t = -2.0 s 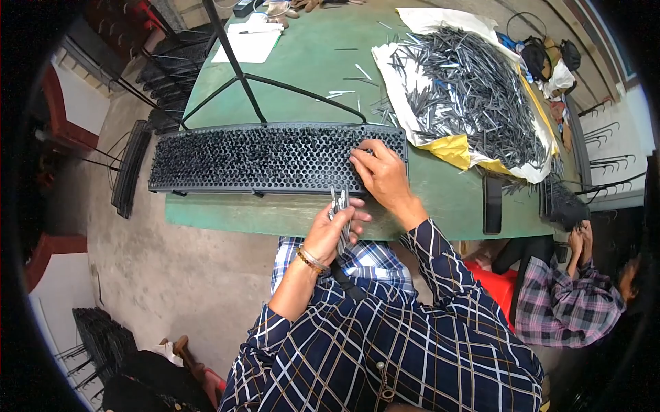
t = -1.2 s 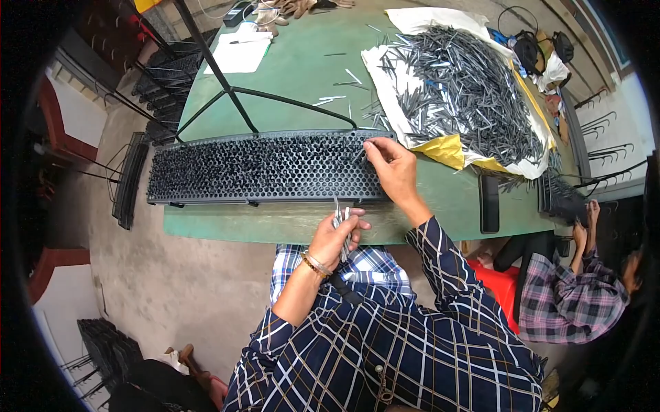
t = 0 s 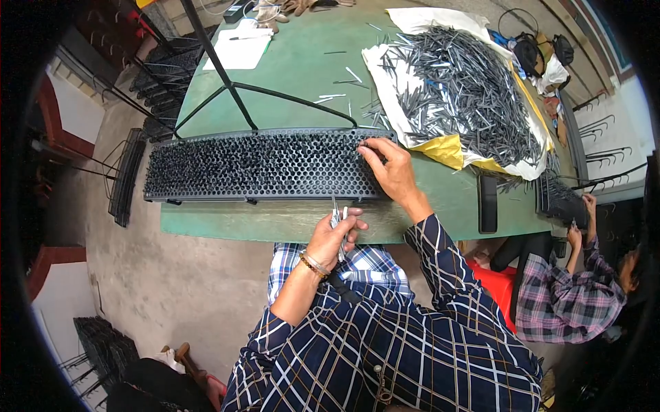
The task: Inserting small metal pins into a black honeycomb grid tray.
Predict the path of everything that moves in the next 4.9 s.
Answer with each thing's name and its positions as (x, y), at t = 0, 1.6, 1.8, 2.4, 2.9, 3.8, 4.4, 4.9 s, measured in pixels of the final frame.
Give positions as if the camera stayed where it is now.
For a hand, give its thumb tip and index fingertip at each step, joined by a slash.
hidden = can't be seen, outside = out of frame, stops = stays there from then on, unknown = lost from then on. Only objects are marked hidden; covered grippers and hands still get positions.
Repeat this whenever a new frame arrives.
bundle of small metal pins: (339, 225) (338, 224) (339, 224) (341, 226) (342, 224) (345, 224) (354, 225) (354, 225)
left hand: (353, 218)/(359, 213) (351, 218)/(357, 213) (353, 218)/(359, 212) (355, 220)/(361, 214) (355, 219)/(361, 212) (357, 214)/(363, 207) (369, 226)/(376, 221) (369, 218)/(375, 214)
right hand: (364, 152)/(365, 145) (359, 156)/(361, 145) (362, 156)/(365, 144) (362, 161)/(362, 154) (359, 160)/(359, 152) (361, 158)/(362, 149) (358, 201)/(355, 202) (385, 152)/(383, 148)

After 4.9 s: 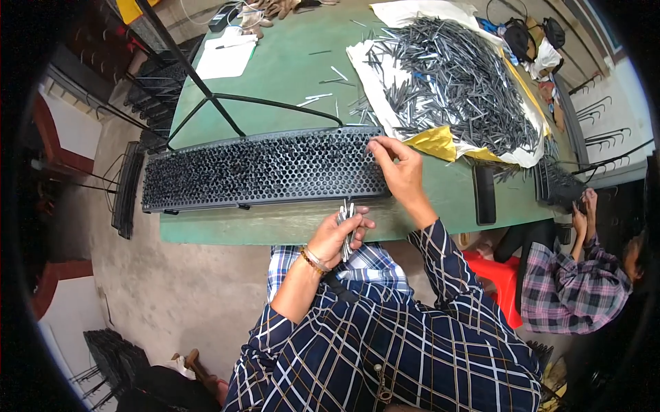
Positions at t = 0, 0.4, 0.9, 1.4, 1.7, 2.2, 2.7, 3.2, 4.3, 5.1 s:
bundle of small metal pins: (346, 224) (313, 212) (298, 217) (331, 231) (341, 234) (343, 233) (342, 234) (342, 233) (344, 235) (359, 246)
small metal pin: hidden hidden hidden hidden (366, 178) (371, 151) (370, 154) (370, 155) (365, 150) hidden
left hand: (361, 215)/(368, 211) (329, 210)/(330, 204) (307, 212)/(297, 203) (346, 230)/(343, 219) (352, 224)/(356, 222) (354, 224)/(359, 220) (353, 223)/(358, 220) (353, 225)/(358, 220) (356, 225)/(361, 221) (369, 239)/(372, 230)
right hand: (373, 148)/(371, 144) (365, 149)/(366, 141) (358, 161)/(359, 153) (337, 215)/(333, 214) (373, 167)/(369, 165) (376, 145)/(376, 138) (376, 149)/(376, 143) (375, 153)/(375, 144) (371, 154)/(372, 145) (387, 147)/(387, 137)

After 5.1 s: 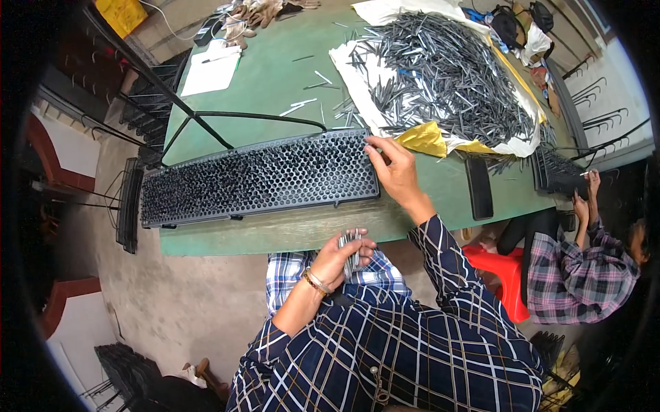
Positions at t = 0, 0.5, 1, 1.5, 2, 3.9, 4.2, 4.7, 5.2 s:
bundle of small metal pins: (351, 250) (339, 287) (318, 254) (303, 249) (289, 241) (299, 242) (296, 241) (300, 239) (305, 243)
small metal pin: hidden hidden hidden (315, 237) (301, 222) hidden hidden hidden hidden
left hand: (360, 242)/(364, 233) (349, 285)/(353, 278) (322, 245)/(330, 239) (312, 244)/(317, 238) (296, 233)/(298, 229) (307, 237)/(308, 230) (305, 236)/(307, 228) (304, 229)/(309, 220) (314, 236)/(319, 228)
right hand: (370, 149)/(370, 139) (364, 163)/(362, 152) (319, 234)/(319, 232) (311, 224)/(312, 224) (299, 207)/(299, 203) (281, 176)/(283, 172) (281, 179)/(282, 170) (296, 177)/(296, 174) (290, 164)/(289, 158)

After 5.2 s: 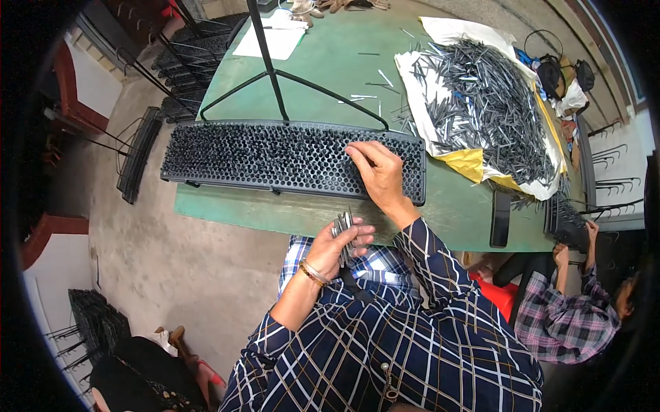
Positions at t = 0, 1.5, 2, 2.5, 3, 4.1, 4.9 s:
bundle of small metal pins: (343, 233) (338, 230) (334, 233) (332, 228) (337, 233) (327, 230) (327, 230)
small metal pin: hidden hidden hidden hidden hidden (331, 189) (321, 172)
left hand: (355, 228)/(359, 221) (346, 226)/(353, 216) (341, 223)/(350, 214) (338, 217)/(347, 209) (345, 225)/(354, 214) (337, 216)/(345, 210) (337, 216)/(346, 212)
right hand: (353, 152)/(353, 146) (334, 154)/(335, 145) (331, 176)/(332, 168) (335, 199)/(335, 196) (343, 150)/(343, 147) (336, 169)/(337, 171) (326, 173)/(329, 167)

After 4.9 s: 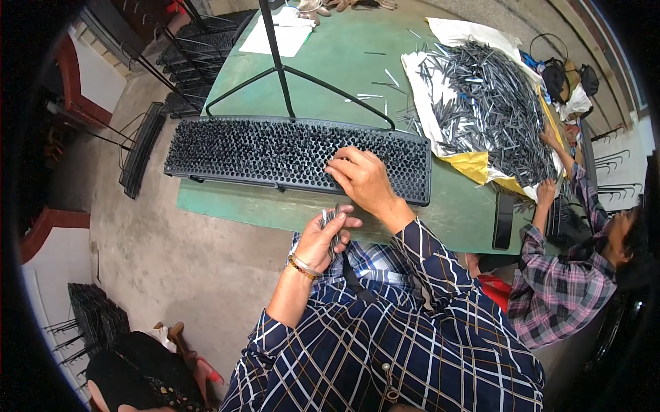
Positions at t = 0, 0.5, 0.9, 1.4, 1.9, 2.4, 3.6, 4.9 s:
small metal pin: hidden (342, 201) (345, 157) (343, 157) hidden hidden hidden hidden
left hand: (341, 214)/(351, 210) (345, 213)/(353, 208) (346, 229)/(354, 213) (341, 235)/(353, 214) (345, 235)/(357, 218) (344, 231)/(357, 217) (347, 216)/(355, 212) (350, 213)/(357, 208)
right hand: (331, 171)/(335, 165) (343, 186)/(341, 188) (348, 151)/(348, 150) (348, 152)/(348, 150) (342, 159)/(344, 155) (347, 161)/(347, 155) (358, 155)/(361, 143) (354, 202)/(354, 199)

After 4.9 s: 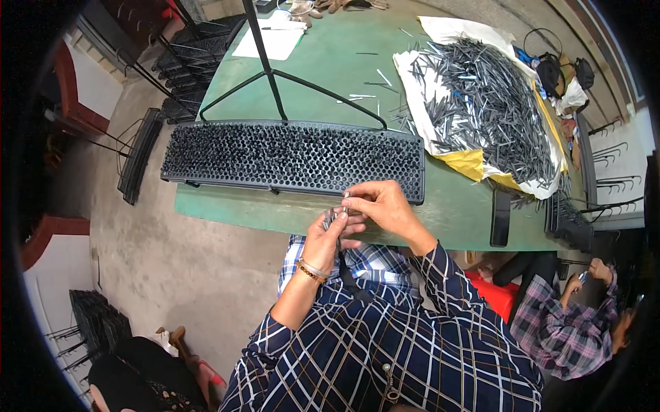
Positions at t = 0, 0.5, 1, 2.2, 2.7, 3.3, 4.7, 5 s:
bundle of small metal pins: (333, 227) (332, 226) (337, 230) (343, 237) (346, 237) (347, 236) (342, 233) (337, 226)
left hand: (343, 214)/(351, 209) (341, 214)/(348, 209) (346, 217)/(356, 213) (350, 231)/(358, 218) (357, 228)/(369, 221) (357, 229)/(366, 219) (353, 223)/(362, 211) (345, 214)/(356, 207)
right hand: (348, 202)/(347, 200) (349, 202)/(349, 194) (361, 160)/(361, 153) (355, 166)/(356, 159) (351, 212)/(349, 212) (374, 157)/(375, 151) (351, 211)/(349, 212) (353, 197)/(353, 198)

